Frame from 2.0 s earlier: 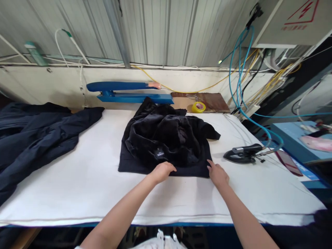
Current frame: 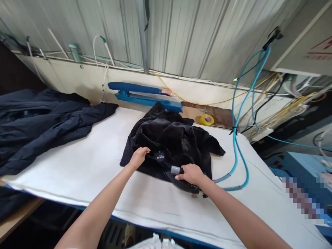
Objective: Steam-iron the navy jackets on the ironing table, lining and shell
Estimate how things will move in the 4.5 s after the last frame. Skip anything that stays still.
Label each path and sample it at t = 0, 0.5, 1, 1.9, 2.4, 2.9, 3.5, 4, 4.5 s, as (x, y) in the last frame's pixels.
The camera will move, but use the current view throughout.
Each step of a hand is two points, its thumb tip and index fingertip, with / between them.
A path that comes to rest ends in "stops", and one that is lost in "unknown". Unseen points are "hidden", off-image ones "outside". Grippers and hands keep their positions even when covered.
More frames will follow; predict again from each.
navy jacket with black fleece lining: (169, 145) (168, 149) (167, 150) (152, 144) (157, 142) (159, 148) (152, 152) (162, 159) (159, 156)
black steam iron with blue hoses: (184, 180) (226, 193) (252, 180) hidden hidden (230, 164) stops
left hand: (145, 152)/(150, 152) (169, 156)/(175, 157) (192, 181)/(193, 179) (116, 152)/(108, 153) (132, 147)/(134, 140) (121, 127)/(122, 128) (96, 150)/(99, 148) (146, 179)/(150, 163) (132, 142)/(134, 142)
right hand: (176, 178)/(183, 173) (213, 187)/(217, 182) (236, 169)/(242, 166) (179, 120)/(182, 118) (174, 132)/(175, 134) (209, 156)/(214, 160) (181, 145)/(179, 137) unknown

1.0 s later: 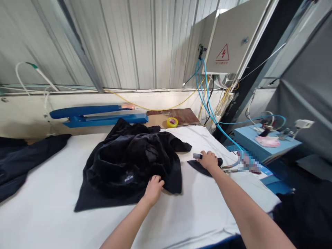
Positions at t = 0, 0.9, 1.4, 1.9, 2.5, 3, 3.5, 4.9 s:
navy jacket with black fleece lining: (132, 166) (113, 166) (122, 161) (123, 167) (114, 175) (125, 179) (125, 175) (127, 169)
black steam iron with blue hoses: (204, 165) hidden hidden (182, 159) stops
left hand: (163, 188)/(164, 185) (61, 195)/(52, 201) (90, 178)/(92, 169) (69, 160)/(72, 160) (23, 208)/(30, 202) (107, 213)/(113, 189) (86, 174)/(91, 172) (88, 164)/(90, 155)
right hand: (197, 159)/(202, 153) (138, 130)/(143, 127) (139, 143)/(142, 145) (174, 156)/(179, 157) (147, 154)/(144, 147) unknown

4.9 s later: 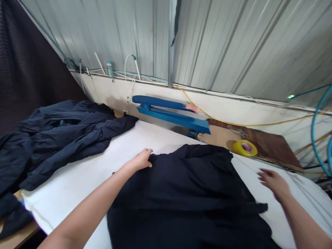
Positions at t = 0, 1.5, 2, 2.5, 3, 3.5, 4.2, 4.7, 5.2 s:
navy jacket with black fleece lining: (187, 201) (182, 190) (188, 197) (184, 207) (178, 212) (185, 216) (181, 211) stops
left hand: (151, 167)/(153, 155) (133, 148)/(140, 140) (135, 177)/(137, 164) (128, 174)/(130, 167) (126, 193)/(127, 184) (145, 185)/(150, 184) (145, 176)/(149, 175) (164, 202)/(164, 186) (181, 211)/(182, 202)
right hand: (255, 172)/(251, 165) (226, 138)/(231, 133) (235, 171)/(235, 168) (216, 199)/(225, 197) (206, 216)/(210, 201) (223, 198)/(222, 191) (224, 190)/(220, 184) (214, 219)/(223, 203) (222, 216)/(226, 204)

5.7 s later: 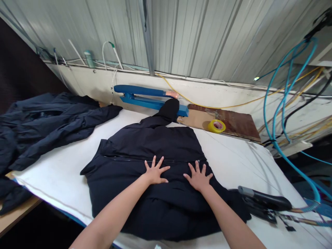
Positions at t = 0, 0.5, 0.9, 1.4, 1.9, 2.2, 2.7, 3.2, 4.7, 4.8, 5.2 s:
navy jacket with black fleece lining: (156, 174) (156, 174) (156, 174) (156, 174) (156, 174) (156, 174) (147, 167) (145, 162) (144, 171) (144, 173) (142, 169)
black steam iron with blue hoses: (262, 205) (258, 205) (244, 170) (188, 152) (179, 157) (158, 143) (137, 139) (126, 133) (130, 156) (133, 159) (147, 158)
left hand: (168, 183)/(169, 166) (166, 183)/(169, 169) (167, 180)/(169, 166) (141, 159)/(137, 150) (128, 162)/(129, 153) (109, 156)/(111, 148) (89, 150)/(90, 148) (99, 138)/(98, 142) (99, 157)/(97, 159) stops
right hand: (183, 172)/(188, 163) (253, 202)/(246, 191) (232, 158)/(239, 163) (177, 148)/(183, 147) (169, 157)/(173, 152) (147, 144)/(152, 141) (122, 140)/(131, 137) (111, 131)/(121, 128) (117, 161)/(124, 153) (119, 163)/(127, 156) unknown

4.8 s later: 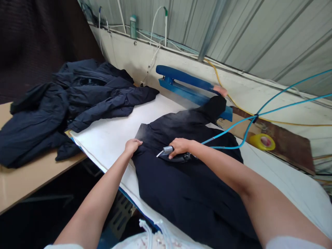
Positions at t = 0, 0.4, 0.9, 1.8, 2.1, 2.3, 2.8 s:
navy jacket with black fleece lining: (192, 176) (194, 173) (199, 180) stops
black steam iron with blue hoses: (175, 155) (190, 160) (208, 166) (241, 185) (252, 244) (274, 225) (155, 177)
left hand: (143, 143)/(141, 144) (142, 143)/(142, 143) (168, 182)/(163, 158) (178, 219)/(195, 203) (172, 212)/(176, 180) (149, 175)/(150, 163) (114, 151)/(117, 142)

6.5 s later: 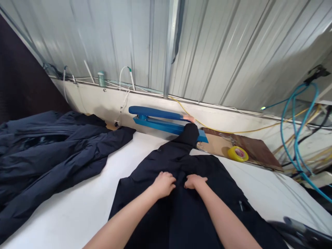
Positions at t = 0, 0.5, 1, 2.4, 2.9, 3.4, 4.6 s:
navy jacket with black fleece lining: (182, 201) (178, 177) (182, 208) (175, 229) (184, 212) outside hidden
left hand: (175, 186)/(177, 181) (162, 167)/(163, 158) (161, 166)/(160, 160) (188, 179)/(190, 170) (190, 174)/(184, 163) (221, 197)/(226, 194) unknown

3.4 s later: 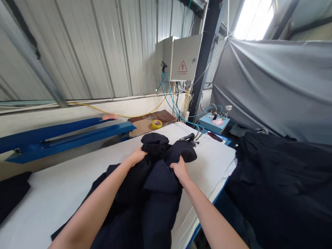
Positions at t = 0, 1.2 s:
navy jacket with black fleece lining: (143, 197) outside
left hand: (147, 152)/(149, 148) (297, 165)/(276, 152)
right hand: (171, 165)/(176, 152) outside

